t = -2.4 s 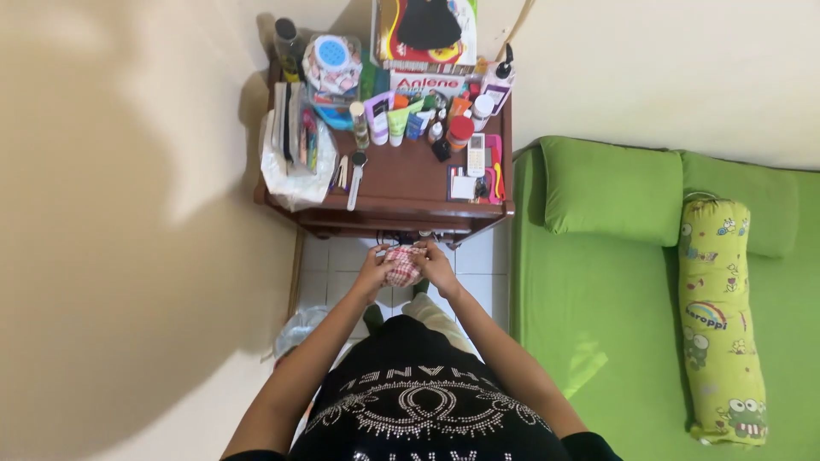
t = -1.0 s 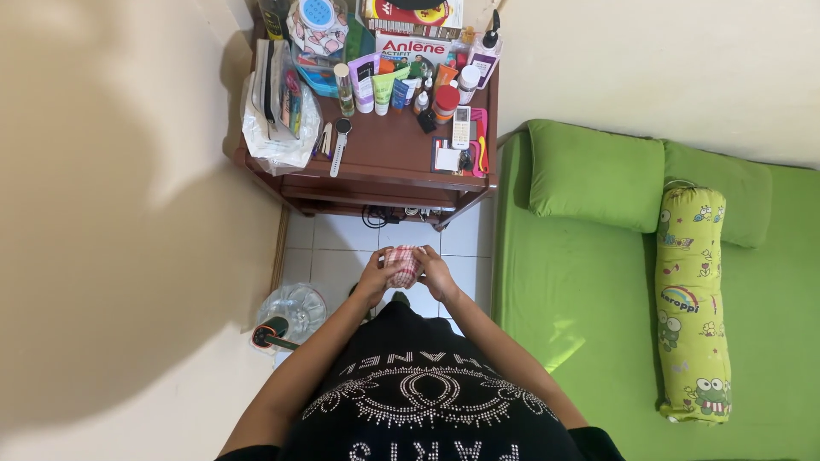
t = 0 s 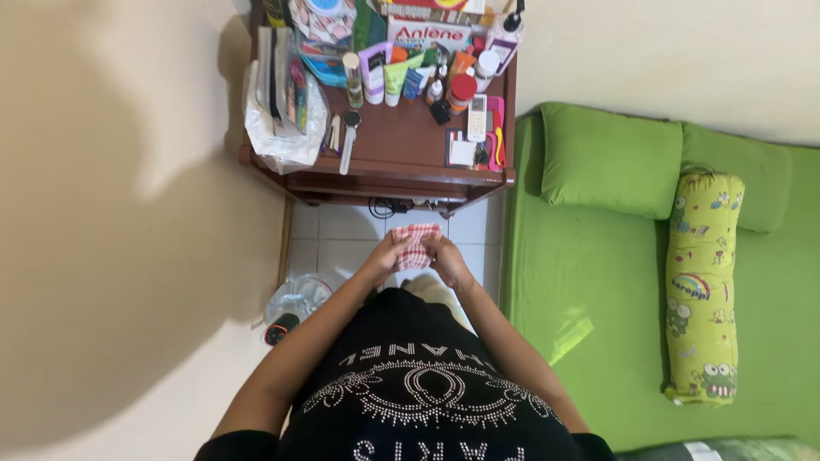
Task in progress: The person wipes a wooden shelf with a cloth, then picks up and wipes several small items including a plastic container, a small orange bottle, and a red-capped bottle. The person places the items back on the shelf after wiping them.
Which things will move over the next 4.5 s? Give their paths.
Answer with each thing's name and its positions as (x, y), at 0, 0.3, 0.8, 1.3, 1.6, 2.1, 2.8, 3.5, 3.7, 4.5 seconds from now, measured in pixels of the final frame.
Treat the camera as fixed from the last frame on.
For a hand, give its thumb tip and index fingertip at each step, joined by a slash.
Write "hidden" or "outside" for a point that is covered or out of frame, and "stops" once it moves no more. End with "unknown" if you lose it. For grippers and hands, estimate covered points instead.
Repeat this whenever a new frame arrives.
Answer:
red and white checkered cloth: (415, 246) (450, 208) (474, 87) (476, 91) (475, 101) (457, 90) (463, 148) (475, 68) (483, 71) (563, 73)
small jar with red lid: (463, 88) (463, 88) (451, 92) (451, 97) (438, 115) (398, 131) (402, 121) stops
plastic jar with orange lid: (459, 104) (459, 104) (459, 104) (459, 104) (459, 104) (448, 103) (433, 158) (421, 107) (431, 95) (489, 138)
left hand: (410, 236)/(410, 231) (414, 210)/(412, 205) (438, 131)/(434, 129) (435, 99)/(436, 107) (432, 87)/(438, 103) (414, 120)/(391, 119) (421, 96)/(434, 111) (405, 51)/(430, 48) (418, 30)/(436, 22) (508, 66)/(523, 68)
right hand: (428, 237)/(421, 236) (466, 190)/(454, 188) (451, 88)/(477, 77) (454, 85)/(473, 71) (460, 90)/(463, 81) (450, 86)/(467, 65) (449, 124)/(449, 105) (460, 85)/(473, 41) (478, 81)/(495, 38) (561, 82)/(564, 43)

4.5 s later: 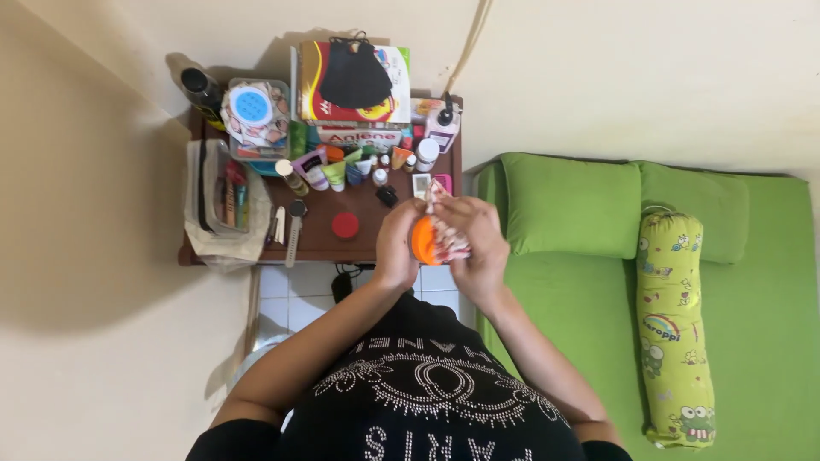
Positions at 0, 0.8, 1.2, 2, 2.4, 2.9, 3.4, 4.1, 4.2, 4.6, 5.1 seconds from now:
red and white checkered cloth: (447, 233) (485, 272) (473, 262) (404, 212) (332, 261) (317, 258) (304, 247) (335, 254) (322, 255) (373, 227) (307, 251)
plastic jar with orange lid: (425, 239) (461, 272) (442, 259) (354, 221) (312, 220) (305, 222) (291, 208) (301, 219) (301, 212) (290, 216) (294, 214)
left hand: (412, 207)/(427, 208) (425, 225)/(458, 234) (379, 220)/(430, 227) (372, 223)/(367, 199) (319, 219)/(329, 199) (304, 213)/(327, 209) (276, 199)/(315, 207) (286, 199)/(338, 213) (286, 197)/(338, 210) (285, 210)/(317, 194) (290, 220)/(318, 198)
right hand: (449, 238)/(443, 209) (471, 279)/(466, 268) (485, 270)/(471, 252) (394, 228)/(400, 194) (332, 264)/(324, 232) (315, 259)/(308, 227) (312, 269)/(289, 238) (327, 258)/(319, 234) (321, 254)/(314, 233) (378, 241)/(378, 207) (316, 248)/(310, 207)

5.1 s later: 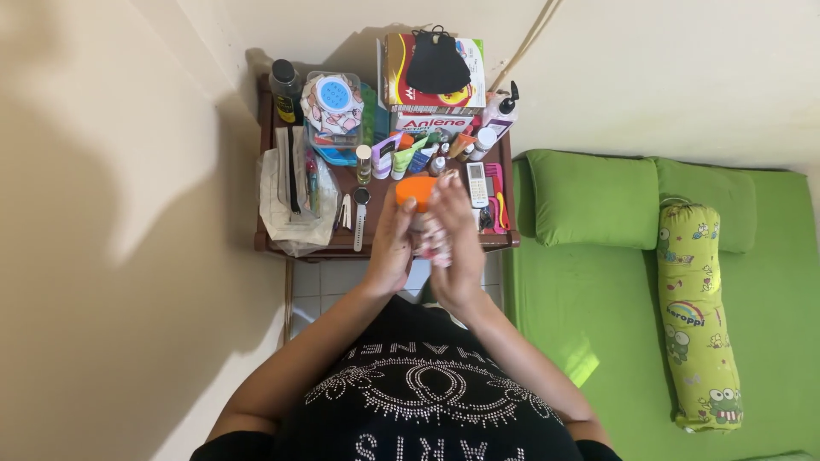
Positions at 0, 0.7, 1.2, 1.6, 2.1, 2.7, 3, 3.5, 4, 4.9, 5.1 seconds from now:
red and white checkered cloth: (437, 233) (473, 240) (484, 239) (516, 206) (510, 212) (480, 195) (447, 183) (447, 172) (466, 149) (469, 199) (479, 204)
small jar with red lid: (394, 205) (394, 205) (394, 205) (394, 205) (394, 205) (394, 205) (394, 205) (390, 195) (395, 184) (402, 190) (433, 177)
plastic jar with orange lid: (416, 199) (430, 222) (444, 215) (487, 194) (481, 188) (464, 169) (439, 155) (436, 150) (446, 155) stops
left hand: (407, 206)/(418, 185) (441, 256)/(437, 196) (449, 238)/(448, 196) (484, 221)/(493, 160) (495, 207)/(457, 155) (459, 197)/(437, 165) (420, 203)/(402, 178) (400, 212)/(382, 178) (418, 199)/(399, 168) (413, 200)/(397, 172) (445, 184)/(423, 155)
right hand: (442, 230)/(443, 191) (456, 247)/(456, 212) (474, 244)/(474, 205) (515, 213)/(510, 170) (499, 218)/(491, 198) (467, 171)/(467, 177) (443, 155)/(452, 164) (444, 149)/(447, 157) (468, 153)/(476, 135) (468, 200)/(465, 187) (476, 196)/(470, 190)

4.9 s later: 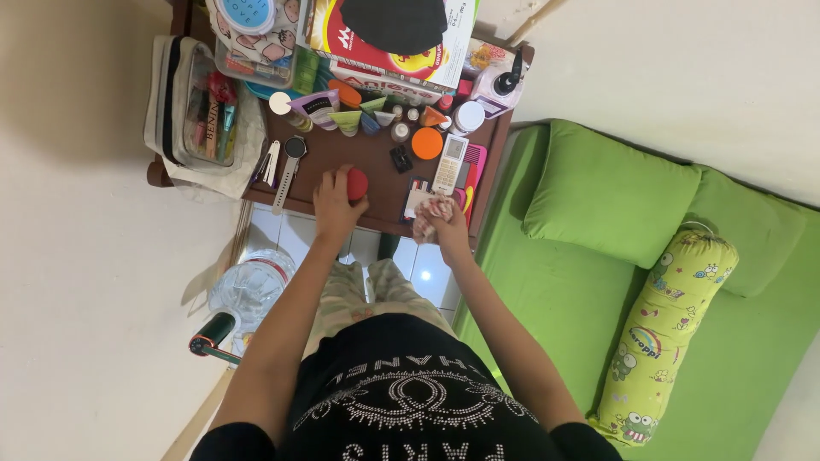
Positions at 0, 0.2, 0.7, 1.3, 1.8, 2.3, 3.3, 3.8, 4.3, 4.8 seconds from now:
red and white checkered cloth: (432, 216) (440, 228) (441, 195) (490, 144) (445, 188) (381, 181) (359, 188) (307, 220) (291, 239) (312, 261)
small jar with red lid: (355, 184) (389, 186) (431, 151) (437, 154) (427, 154) stops
left hand: (365, 200)/(352, 164) (401, 198)/(381, 159) (438, 170)/(425, 133) (437, 178)/(421, 141) (425, 182)/(414, 154) (351, 166)/(349, 144) (286, 194)/(283, 167) (300, 207)/(297, 192) (284, 231)/(285, 206) (305, 246)/(316, 240)
right hand: (430, 217)/(432, 201) (438, 218)/(436, 206) (441, 174)/(438, 173) (473, 137)/(487, 134) (444, 165)/(447, 158) (374, 169)/(379, 154) (366, 165)/(379, 158) (309, 217)/(313, 195) (300, 241)/(304, 221) (333, 251)/(331, 244)

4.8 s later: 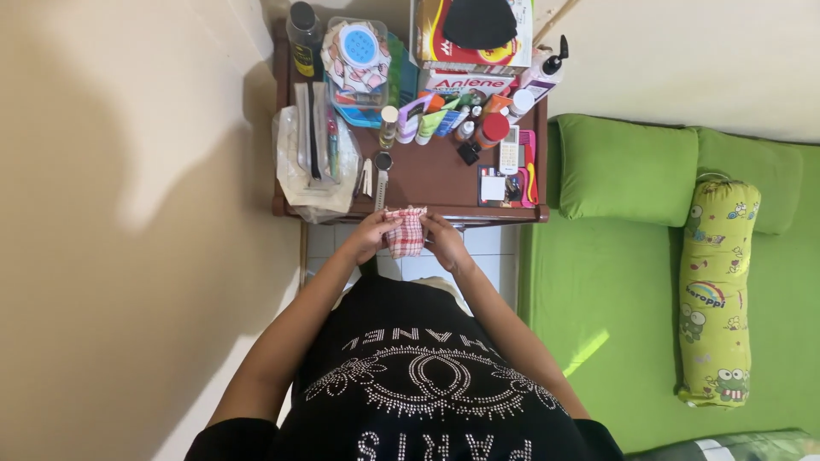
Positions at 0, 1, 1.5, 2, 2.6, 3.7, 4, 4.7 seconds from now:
red and white checkered cloth: (405, 232) (435, 302) (424, 314) (424, 337) (467, 363) (481, 333) (454, 289) (451, 213)
left hand: (398, 218)/(403, 214) (417, 274)/(423, 283) (427, 301)/(425, 301) (431, 325)/(430, 322) (482, 363)/(459, 345) (478, 335)/(471, 329) (452, 285)/(449, 283) (429, 208)/(442, 222)
right hand: (424, 217)/(418, 214) (448, 285)/(442, 281) (434, 301)/(429, 293) (441, 330)/(439, 321) (480, 353)/(472, 352) (497, 329)/(495, 319) (474, 291)/(470, 267) (464, 226)/(462, 214)

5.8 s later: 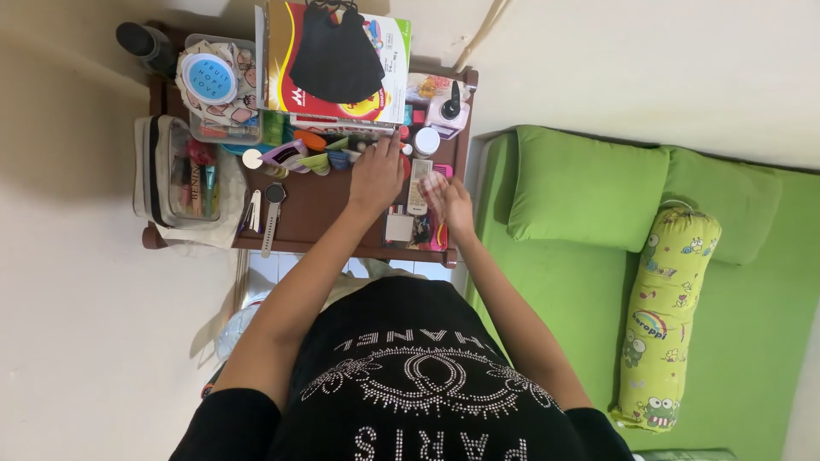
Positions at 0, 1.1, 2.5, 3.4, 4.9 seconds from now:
red and white checkered cloth: (433, 191) (462, 184) (300, 311) (290, 330) (430, 278)
red-capped spray bottle: (402, 132) (439, 169) (270, 292) (281, 273) (418, 236)
left hand: (401, 162)/(396, 133) (429, 184)/(434, 159) (237, 308)/(290, 288) (240, 263)/(303, 250) (379, 265)/(415, 244)
right hand: (441, 186)/(438, 185) (453, 168)/(450, 148) (312, 330)/(285, 315) (303, 341)/(266, 330) (432, 293)/(422, 268)

